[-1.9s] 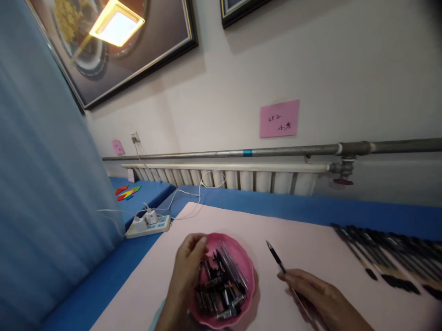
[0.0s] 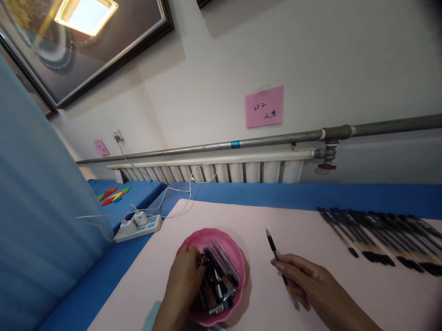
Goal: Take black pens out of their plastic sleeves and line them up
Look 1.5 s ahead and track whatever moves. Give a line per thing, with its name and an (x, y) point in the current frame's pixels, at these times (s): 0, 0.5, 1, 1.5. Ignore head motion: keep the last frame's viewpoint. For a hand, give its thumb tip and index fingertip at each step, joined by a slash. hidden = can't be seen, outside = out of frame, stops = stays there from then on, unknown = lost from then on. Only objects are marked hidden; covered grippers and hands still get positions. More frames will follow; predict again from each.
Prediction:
black gel pen: (279, 263) (280, 264) (287, 266) (285, 270)
left hand: (199, 267)/(201, 262) (209, 282)/(214, 281) (255, 297)/(248, 286) (258, 303)/(250, 288)
right hand: (272, 258)/(271, 267) (274, 259)/(276, 273) (284, 263)/(278, 265) (283, 265)/(277, 267)

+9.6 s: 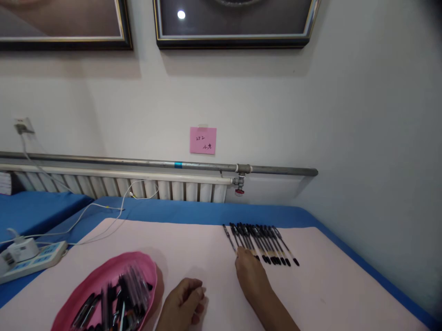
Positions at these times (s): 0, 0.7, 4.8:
left hand: (206, 284)/(204, 288) (107, 269)/(117, 267) (152, 276)/(154, 272)
right hand: (233, 260)/(235, 258) (208, 280)/(207, 287) (188, 314)/(188, 324)

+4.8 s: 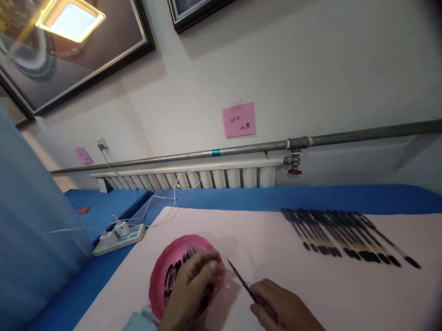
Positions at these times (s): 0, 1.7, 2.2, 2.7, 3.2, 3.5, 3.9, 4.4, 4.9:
black gel pen: (247, 288) (236, 296) (238, 295) (241, 299) (252, 287) (274, 264) stops
black pen grip with tip: hidden (214, 262) (221, 269) (226, 272) (240, 262) (274, 244) stops
left hand: (214, 259)/(215, 255) (215, 260)/(211, 255) (224, 266)/(221, 264) (231, 274)/(230, 267) (225, 268)/(223, 259) (177, 248)/(175, 248) (164, 253)/(168, 254) (183, 295)/(188, 295) (193, 286)/(201, 280)

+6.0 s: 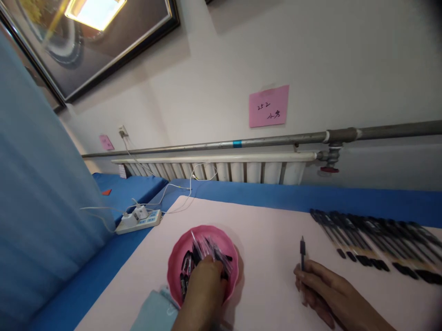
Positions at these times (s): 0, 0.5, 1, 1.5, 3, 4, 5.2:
black gel pen: (303, 269) (318, 277) (313, 286) (311, 284) (314, 284) hidden hidden
small black pen end plug: hidden (272, 295) (282, 307) (285, 308) (282, 299) hidden hidden
black pen grip with tip: (303, 246) (339, 263) (338, 268) (332, 266) (339, 272) hidden hidden
left hand: (219, 279)/(223, 278) (278, 303)/(269, 299) (288, 314)/(276, 307) (285, 307)/(276, 305) (282, 297)/(273, 296) (202, 245)/(205, 251) (194, 251)/(195, 254)
right hand: (292, 266)/(297, 282) (305, 276)/(300, 277) (302, 284)/(296, 286) (295, 277)/(300, 293) (297, 280)/(292, 283) unknown

